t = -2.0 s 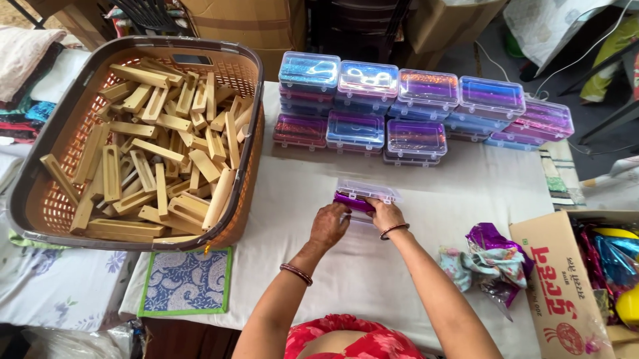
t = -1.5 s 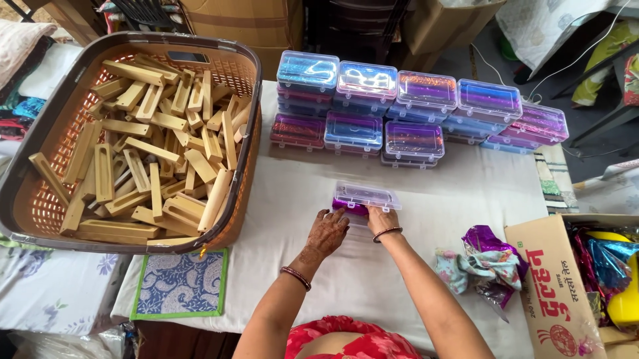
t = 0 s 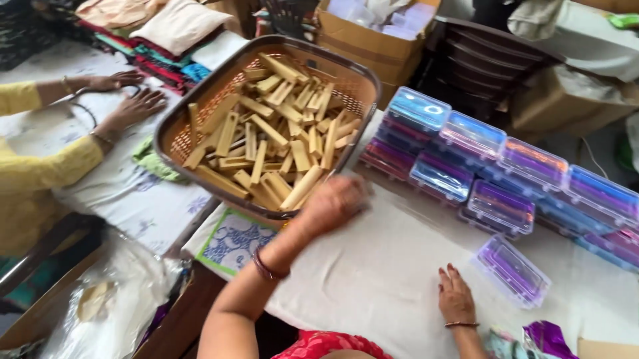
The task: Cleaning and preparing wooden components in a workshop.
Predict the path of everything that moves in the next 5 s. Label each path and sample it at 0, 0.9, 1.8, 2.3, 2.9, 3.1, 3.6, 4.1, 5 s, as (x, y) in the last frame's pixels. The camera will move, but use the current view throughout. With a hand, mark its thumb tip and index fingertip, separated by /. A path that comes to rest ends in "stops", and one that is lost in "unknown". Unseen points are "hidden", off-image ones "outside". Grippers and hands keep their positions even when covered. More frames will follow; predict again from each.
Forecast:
slotted wooden block: hidden hidden (414, 230) (406, 271) (401, 268) (400, 268) (397, 267) stops
slotted wooden block: hidden hidden (419, 251) (404, 278) (400, 275) (399, 275) (396, 274) stops
light blue floral cloth: (509, 347) hidden (520, 348) (448, 289) (452, 294) (435, 290) (432, 278) (434, 268) (428, 274)
left hand: (364, 209)/(369, 197) (252, 168)/(265, 157) (387, 248)/(403, 234) (394, 285)/(407, 265) (381, 278)/(382, 249) (378, 280)/(382, 245) (379, 276)/(384, 239) (378, 274)/(381, 235) outside
right hand: (441, 286)/(444, 268) (414, 283)/(429, 269) (476, 332)/(509, 325) (455, 299)/(454, 282) (437, 295)/(443, 279) (383, 283)/(393, 264) (415, 279)/(417, 265) (419, 276)/(421, 263) (420, 292)/(418, 276)

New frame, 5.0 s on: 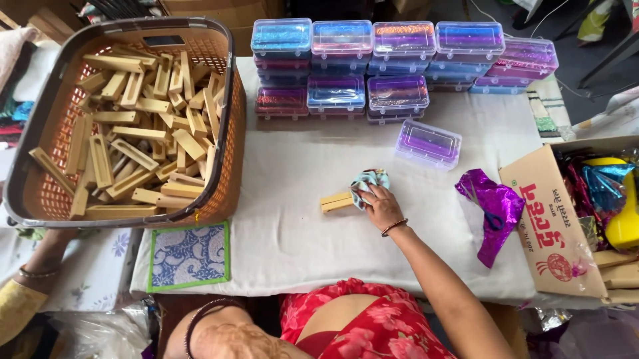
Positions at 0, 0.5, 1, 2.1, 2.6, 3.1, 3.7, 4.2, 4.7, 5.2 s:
slotted wooden block: (339, 197) (339, 197) (339, 197) (339, 197) (358, 188) (323, 194) (314, 196) (332, 191) (334, 189) (322, 193)
slotted wooden block: (340, 204) (340, 204) (340, 204) (340, 204) (358, 193) (319, 199) (308, 203) (323, 202) (320, 202) (303, 206)
light blue floral cloth: (368, 186) (365, 187) (362, 186) (366, 188) (333, 189) (343, 180) (339, 190) (374, 184) (372, 178) (348, 183)
right hand: (368, 205)/(360, 192) (363, 206)/(356, 192) (360, 206)/(353, 191) (363, 207)/(359, 193) (322, 213)/(320, 197) (344, 188)/(336, 182) (326, 201)/(325, 192) (366, 187)/(365, 181) (366, 195)/(361, 182) (349, 209)/(340, 194)

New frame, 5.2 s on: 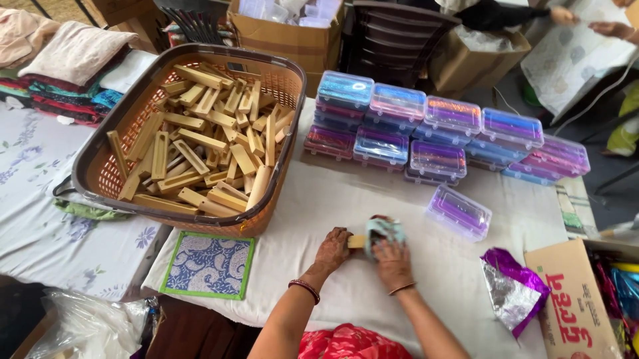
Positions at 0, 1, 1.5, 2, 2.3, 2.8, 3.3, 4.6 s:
slotted wooden block: (358, 238) (351, 235) (378, 225) (376, 223) (352, 235) (354, 236) (346, 235) (344, 250)
slotted wooden block: (358, 244) (387, 233) (409, 224) (409, 224) (409, 224) (409, 224) (409, 224) (351, 233)
light blue floral cloth: (384, 234) (378, 230) (358, 229) (357, 230) (376, 219) (378, 221) (370, 223) (369, 233)
left hand: (347, 248)/(346, 230) (352, 231)/(352, 228) (331, 225)/(334, 240) (327, 220)/(338, 234) (330, 221)/(344, 229) (344, 232)/(347, 231) (336, 241)/(340, 231) (350, 258)/(343, 225)
right hand: (380, 260)/(375, 243) (379, 257)/(368, 243) (353, 251)/(349, 237) (346, 247)/(345, 239) (369, 233)/(367, 225) (369, 239)/(368, 232) (362, 239)/(364, 226) (351, 250)/(353, 237)

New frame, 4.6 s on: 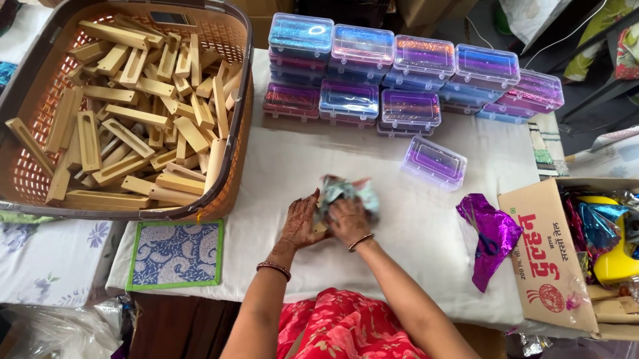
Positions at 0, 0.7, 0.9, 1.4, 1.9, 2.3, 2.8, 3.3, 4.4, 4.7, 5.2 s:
slotted wooden block: (321, 218) (333, 200) (337, 200) (336, 198) (345, 195) (338, 199) (336, 201) (345, 196) stops
slotted wooden block: (323, 227) (329, 211) (334, 212) (334, 211) (346, 209) (339, 212) (335, 215) (351, 208) (356, 215) (346, 221) (347, 220)
light blue floral cloth: (346, 197) (361, 189) (363, 192) (367, 188) (380, 179) (370, 188) (367, 203) (386, 199) (377, 203) (367, 199) (364, 202)
left hand: (329, 227)/(319, 193) (331, 222)/(317, 184) (330, 224)/(318, 185) (327, 222)/(318, 184) (329, 223)/(317, 184) (328, 223)/(317, 186) (331, 224)/(320, 193) (337, 226)/(336, 206) (348, 217)/(349, 216) (336, 214)/(342, 215) (337, 214)/(343, 214)
right hand: (329, 217)/(330, 204) (352, 213)/(349, 198) (351, 201)/(352, 189) (345, 206)/(355, 189) (372, 196)/(370, 185) (354, 206)/(358, 188) (353, 222)/(353, 215) (392, 206)/(385, 191) (380, 222)/(377, 213) (370, 219)/(365, 208) (368, 216)/(363, 213)

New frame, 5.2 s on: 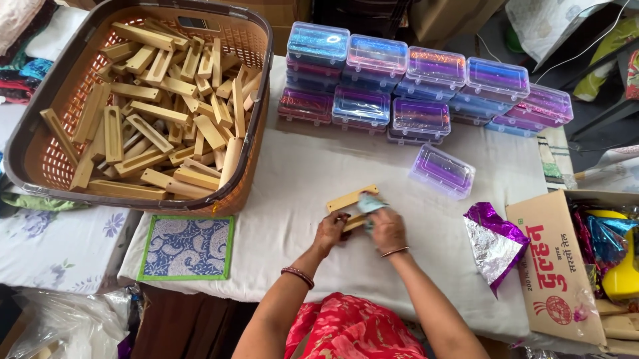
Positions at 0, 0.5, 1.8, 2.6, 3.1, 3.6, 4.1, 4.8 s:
slotted wooden block: (352, 198) (358, 199) (349, 213) (361, 209) (358, 210) (359, 208) (373, 200) (356, 215)
slotted wooden block: (354, 222) (372, 222) (350, 218) (362, 216) (359, 216) (360, 215) (376, 205) (359, 220)
light blue floral cloth: (371, 206) (409, 213) (376, 203) (390, 195) (388, 202) (389, 205) (354, 212) (380, 205)
left hand: (345, 217)/(350, 217) (343, 214)/(340, 196) (339, 225)/(337, 195) (341, 229)/(334, 197) (341, 228)/(339, 211) (347, 224)/(342, 208) (338, 208)/(349, 213) (340, 214)/(350, 214)
right hand: (375, 220)/(370, 217) (404, 218)/(410, 206) (377, 222)/(370, 209) (390, 205)/(386, 194) (387, 207)/(384, 194) (377, 208)/(383, 194) (342, 230)/(345, 215) (376, 207)/(378, 196)

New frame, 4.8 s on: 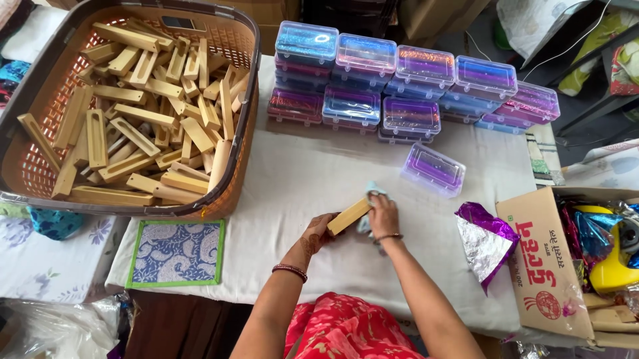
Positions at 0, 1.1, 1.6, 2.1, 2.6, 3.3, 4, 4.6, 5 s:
slotted wooden block: (348, 214) (347, 212) (341, 219) (340, 219) (365, 201) (335, 222) (338, 219) (340, 210) (333, 212)
slotted wooden block: (351, 219) (350, 217) (344, 224) (343, 224) (369, 205) (337, 228) (340, 225) (341, 216) (333, 218)
light blue floral cloth: (372, 204) (378, 208) (367, 211) (365, 213) (341, 212) (350, 213) (354, 217) (362, 211) (344, 212)
left hand: (332, 214)/(342, 213) (328, 215)/(339, 215) (329, 216)/(340, 216) (331, 214)/(340, 214) (328, 212)/(337, 217) (332, 214)/(340, 214) (330, 214)/(340, 213) (331, 224)/(324, 205) (326, 224)/(323, 207)
right hand: (368, 206)/(370, 195) (372, 208)/(372, 190) (360, 213)/(362, 195) (366, 212)/(367, 196) (339, 226)/(335, 219) (338, 217)/(342, 207) (351, 223)/(348, 208) (362, 213)/(363, 199) (341, 221)/(340, 208)

